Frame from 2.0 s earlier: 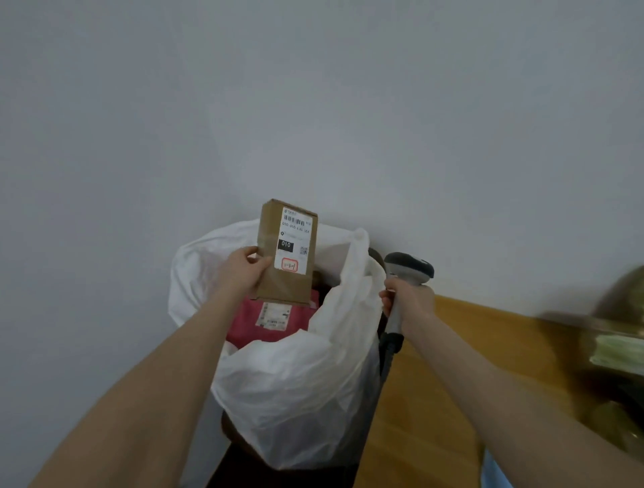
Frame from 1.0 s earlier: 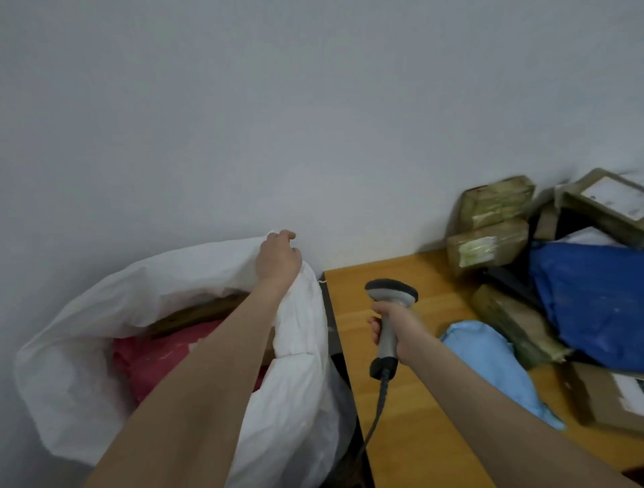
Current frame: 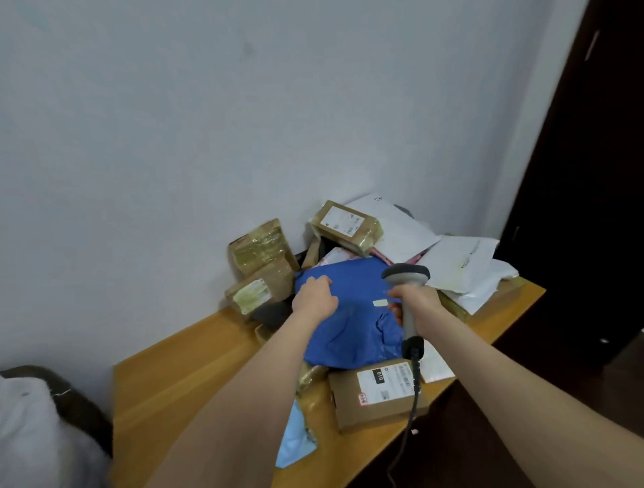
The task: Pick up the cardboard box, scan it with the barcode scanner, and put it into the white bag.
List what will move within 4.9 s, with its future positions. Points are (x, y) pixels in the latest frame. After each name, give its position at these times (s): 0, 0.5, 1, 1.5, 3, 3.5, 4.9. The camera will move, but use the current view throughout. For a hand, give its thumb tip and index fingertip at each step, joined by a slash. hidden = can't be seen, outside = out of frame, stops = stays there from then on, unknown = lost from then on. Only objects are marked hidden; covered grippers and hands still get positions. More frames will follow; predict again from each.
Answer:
gray barcode scanner: (406, 290) (390, 216) (386, 215) (381, 231) (233, 345) (215, 343) outside
taped cardboard box with white label: (346, 226) (349, 229) (348, 229) (327, 241) (189, 318) (170, 318) outside
left hand: (329, 294)/(327, 278) (350, 242)/(345, 242) (350, 232)/(344, 236) (340, 258)/(334, 256) (188, 366)/(168, 356) (158, 363)/(147, 354) outside
right hand: (388, 298)/(392, 300) (379, 224)/(384, 220) (373, 220)/(377, 221) (364, 231)/(368, 232) (223, 365)/(221, 370) (194, 357)/(195, 359) outside

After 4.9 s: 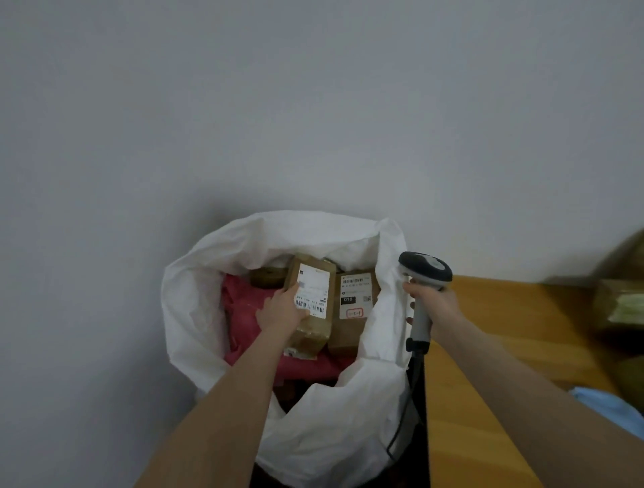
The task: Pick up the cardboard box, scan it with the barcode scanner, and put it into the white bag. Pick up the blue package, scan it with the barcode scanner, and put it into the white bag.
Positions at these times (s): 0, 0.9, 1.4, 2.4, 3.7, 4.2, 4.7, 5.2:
gray barcode scanner: (424, 285) (626, 450) outside outside outside outside outside outside
left hand: (308, 311)/(299, 281) (509, 334)/(504, 305) outside outside outside outside outside outside
right hand: (400, 288)/(410, 287) (580, 425)/(590, 448) outside outside outside outside outside outside

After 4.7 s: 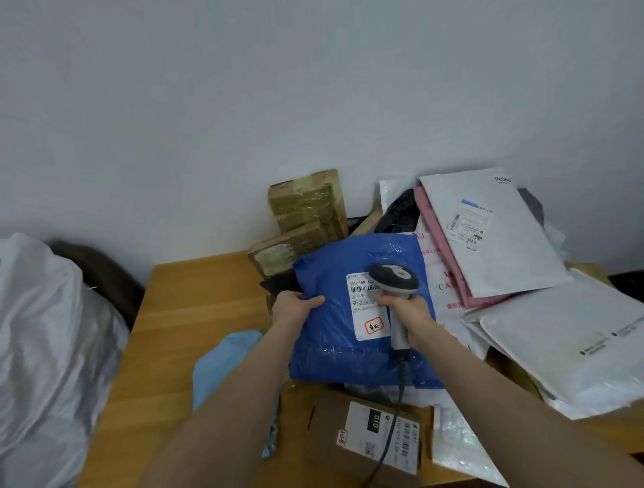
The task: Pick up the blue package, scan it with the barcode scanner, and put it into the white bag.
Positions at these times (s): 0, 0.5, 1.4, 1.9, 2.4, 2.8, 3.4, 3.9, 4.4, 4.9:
gray barcode scanner: (395, 296) (388, 327) (356, 337) (323, 343) (285, 414) (207, 473) outside outside outside outside
dark blue plastic package: (357, 312) (334, 298) (305, 295) (285, 297) (242, 329) (183, 361) (31, 334) outside outside outside
left hand: (325, 297)/(309, 299) (290, 282)/(288, 284) (263, 281)/(260, 285) (241, 281)/(240, 285) (185, 316)/(187, 319) (103, 362)/(111, 356) outside outside outside outside
right hand: (369, 297)/(380, 294) (365, 334)/(367, 335) (333, 346)/(333, 346) (299, 352)/(299, 355) (256, 422)/(254, 426) outside outside outside outside outside

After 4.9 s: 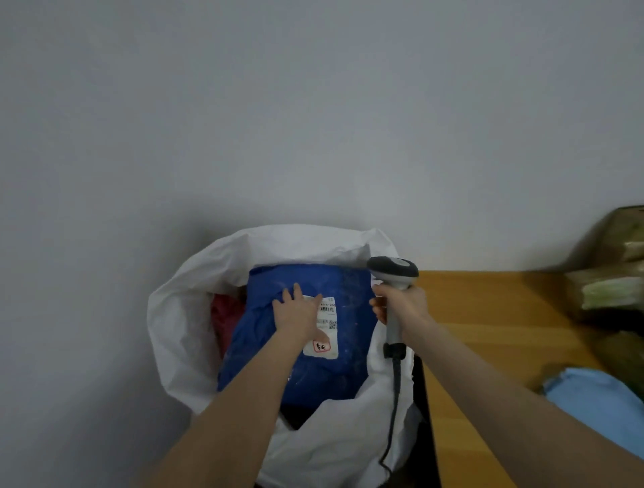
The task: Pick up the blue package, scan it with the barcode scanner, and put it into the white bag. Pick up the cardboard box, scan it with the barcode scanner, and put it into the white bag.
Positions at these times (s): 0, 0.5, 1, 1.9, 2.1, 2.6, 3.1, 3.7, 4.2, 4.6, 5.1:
gray barcode scanner: (393, 288) (485, 364) outside outside outside outside outside outside outside outside outside
long taped cardboard box: (622, 357) (622, 357) (622, 357) outside outside outside outside outside outside outside outside
left hand: (327, 344)/(319, 292) (372, 285)/(364, 267) outside/(634, 387) outside outside outside outside outside outside outside outside/(641, 340)
right hand: (373, 292)/(375, 296) (457, 348)/(459, 362) outside outside outside outside outside outside outside outside outside

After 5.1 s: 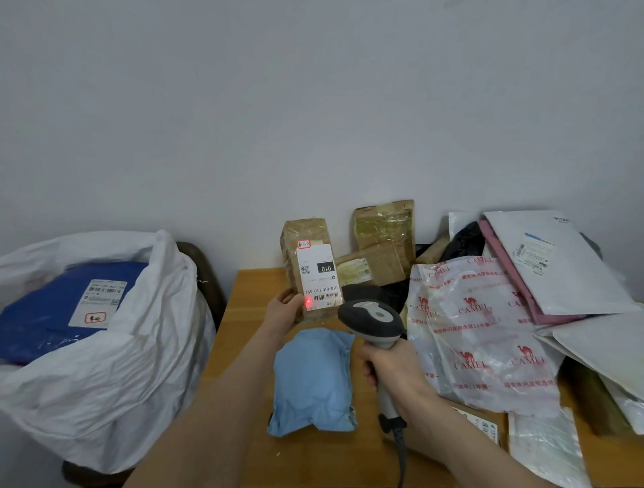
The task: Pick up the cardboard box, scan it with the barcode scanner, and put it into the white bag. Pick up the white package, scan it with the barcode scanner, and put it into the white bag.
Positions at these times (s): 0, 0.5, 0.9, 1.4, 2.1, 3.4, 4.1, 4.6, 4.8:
gray barcode scanner: (375, 341) (353, 339) (325, 306) (175, 269) (74, 269) (204, 359) (466, 375) (517, 300) (510, 292)
long taped cardboard box: (311, 269) (306, 267) (278, 263) (127, 252) (66, 296) (51, 281) stops
white package with red CAMEL print: (481, 332) (481, 332) (481, 332) (481, 332) (481, 332) (481, 332) (481, 332) (461, 338) (463, 335)
left hand: (306, 299)/(298, 290) (296, 295)/(289, 287) (266, 289)/(262, 285) (97, 274)/(94, 276) (29, 291)/(17, 281) (195, 305)/(204, 284) (403, 340)/(399, 320) (453, 293)/(434, 274) (459, 277)/(435, 258)
right hand: (358, 356)/(361, 364) (335, 351)/(336, 360) (305, 313)/(305, 317) (152, 280)/(154, 283) (57, 277)/(59, 278) (195, 341)/(190, 358) (442, 358)/(444, 367) (497, 296)/(506, 295) (490, 288)/(498, 285)

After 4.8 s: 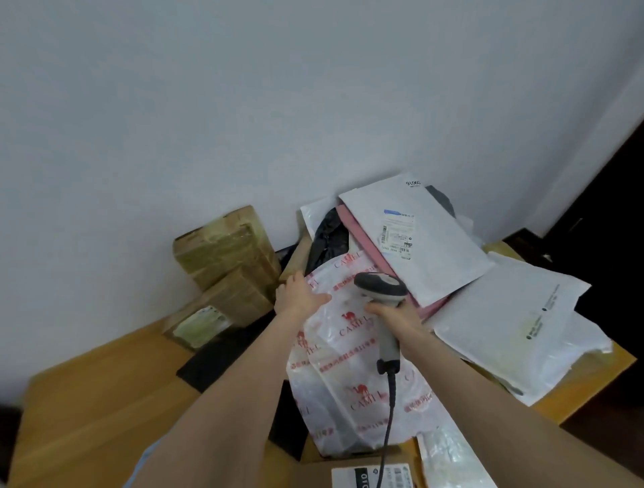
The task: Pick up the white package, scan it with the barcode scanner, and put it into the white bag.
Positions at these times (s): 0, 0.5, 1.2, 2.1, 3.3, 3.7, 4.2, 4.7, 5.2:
gray barcode scanner: (384, 305) (391, 289) (319, 304) (321, 310) (309, 385) (303, 399) (311, 438) (306, 469) (304, 466)
white package with red CAMEL print: (354, 352) (349, 339) (295, 334) (217, 382) (252, 376) (257, 371) (242, 355) (240, 342) (239, 343)
left hand: (331, 295)/(300, 273) (295, 271)/(297, 274) (275, 295)/(264, 301) (108, 342)/(130, 344) (190, 430)/(200, 448) (218, 421)/(212, 435) (204, 419)/(201, 426) (198, 419)/(194, 424) (194, 421)/(191, 428)
right hand: (364, 308)/(370, 299) (367, 287)/(372, 284) (293, 320)/(293, 315) (292, 328)/(294, 318) (285, 409)/(286, 396) (282, 423)/(284, 413) (294, 465)/(295, 469) outside outside

